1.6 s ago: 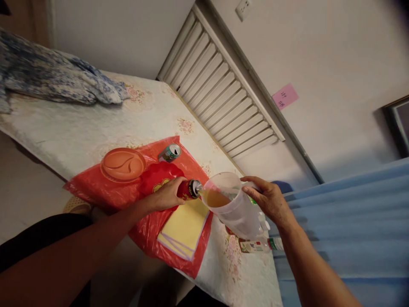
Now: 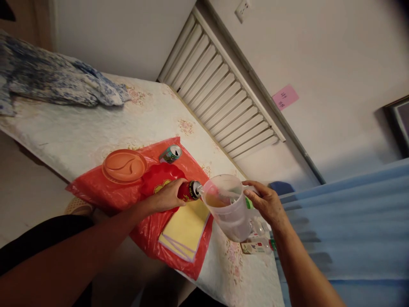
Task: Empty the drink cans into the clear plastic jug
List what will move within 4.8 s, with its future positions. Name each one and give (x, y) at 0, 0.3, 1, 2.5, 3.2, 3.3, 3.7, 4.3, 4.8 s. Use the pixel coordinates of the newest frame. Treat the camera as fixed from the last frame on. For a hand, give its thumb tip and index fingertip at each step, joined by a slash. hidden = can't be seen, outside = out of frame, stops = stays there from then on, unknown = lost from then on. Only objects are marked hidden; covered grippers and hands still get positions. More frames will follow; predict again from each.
clear plastic jug: (229, 208) (222, 194) (208, 168) (187, 173) stops
red drink can: (189, 192) (189, 191) (195, 215) (204, 215) (223, 252) (226, 254) (246, 264) (252, 250) (250, 246)
left hand: (185, 201)/(188, 186) (185, 202)/(187, 185) (184, 234)/(199, 206) (196, 231)/(204, 208) (208, 258)/(214, 234) (209, 261)/(216, 236) (196, 224)/(196, 215) stops

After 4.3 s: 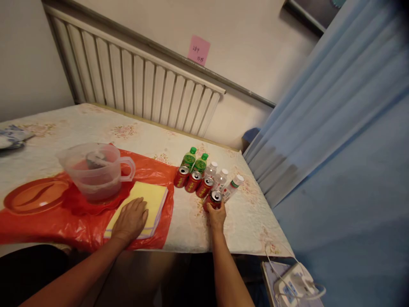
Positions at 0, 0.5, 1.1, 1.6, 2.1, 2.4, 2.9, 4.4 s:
right hand: (209, 201)/(218, 196) (207, 205)/(218, 200) (209, 202)/(217, 200) (210, 200)/(217, 199) (210, 201)/(218, 199) (210, 202)/(217, 200) (210, 202)/(217, 200) (201, 214)/(200, 214)

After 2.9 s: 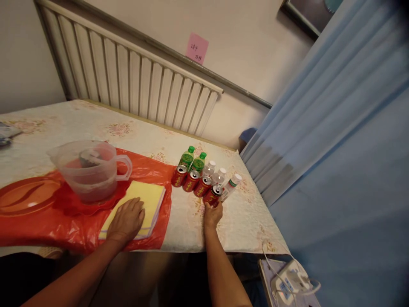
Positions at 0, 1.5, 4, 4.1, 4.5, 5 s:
green drink can: (89, 159) (89, 159) (32, 163) (14, 167) (16, 204) (103, 226)
left hand: (143, 210)/(144, 204) (141, 210)/(144, 204) (43, 162)/(24, 149) (28, 165)/(5, 152) (21, 200)/(11, 183) (107, 227)/(103, 202)
right hand: (208, 201)/(215, 199) (199, 214)/(198, 213) (191, 219)/(192, 218) (191, 220)/(192, 218) (192, 220)/(193, 217) (193, 223)/(192, 220)

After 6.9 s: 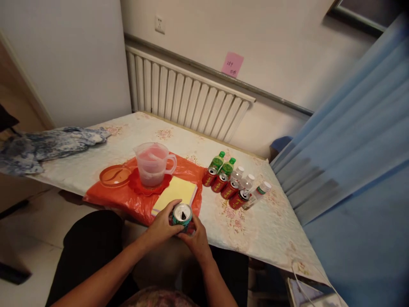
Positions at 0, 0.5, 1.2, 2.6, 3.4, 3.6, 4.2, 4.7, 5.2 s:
clear plastic jug: (152, 165) (152, 165) (152, 165) (148, 165) (170, 148) (174, 153) (179, 165) (174, 166) (173, 166)
green drink can: (182, 217) (184, 218) (177, 214) (169, 198) (162, 181) (162, 179) stops
left hand: (179, 226)/(181, 201) (180, 231)/(181, 200) (176, 226)/(179, 204) (161, 209)/(174, 195) (157, 191)/(167, 176) (157, 189)/(166, 173) (156, 185)/(164, 170) stops
right hand: (177, 235)/(184, 210) (177, 233)/(185, 210) (183, 226)/(188, 210) (164, 157)/(168, 165) (186, 133)/(195, 142) (190, 136)/(199, 145) (192, 148)/(203, 155) (184, 151)/(197, 156) (181, 152)/(194, 156)

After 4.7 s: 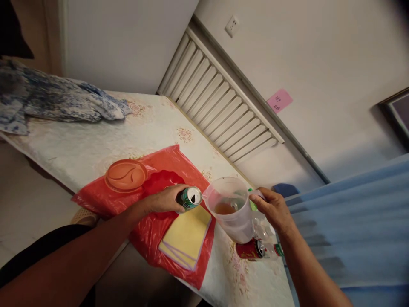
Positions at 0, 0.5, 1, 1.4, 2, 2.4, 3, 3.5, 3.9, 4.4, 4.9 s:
clear plastic jug: (232, 210) (230, 209) (227, 208) (224, 207) stops
right hand: (249, 194)/(259, 205) (244, 193)/(255, 203) (239, 191)/(250, 200) (236, 190)/(245, 199) (234, 190)/(245, 198) (234, 190)/(246, 198) (233, 190)/(246, 198) stops

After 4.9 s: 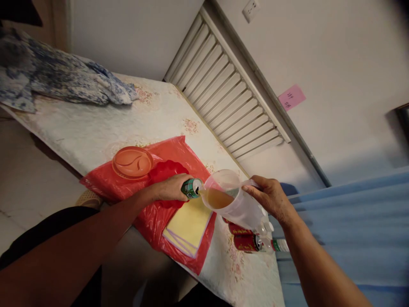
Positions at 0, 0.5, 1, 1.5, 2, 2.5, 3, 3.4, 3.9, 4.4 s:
clear plastic jug: (231, 201) (230, 201) (229, 201) (232, 195) (221, 168) (189, 168) stops
green drink can: (192, 188) (191, 189) (191, 189) (192, 189) (194, 207) (194, 211) (197, 211) (198, 211) (199, 211) (210, 218)
left hand: (188, 199)/(196, 186) (188, 199)/(195, 187) (188, 199)/(195, 186) (186, 200)/(197, 184) (184, 221)/(201, 202) (184, 223)/(200, 205) (185, 221)/(204, 202) (187, 221)/(206, 203) (193, 222)/(205, 204) (209, 233)/(214, 208)
right hand: (241, 186)/(250, 194) (240, 185)/(249, 195) (240, 187)/(249, 196) (257, 181)/(261, 195) (255, 165)/(253, 175) (220, 166)/(218, 176) (222, 175)/(211, 176) (221, 204)/(218, 206) (207, 229)/(204, 230) (208, 229)/(205, 228)

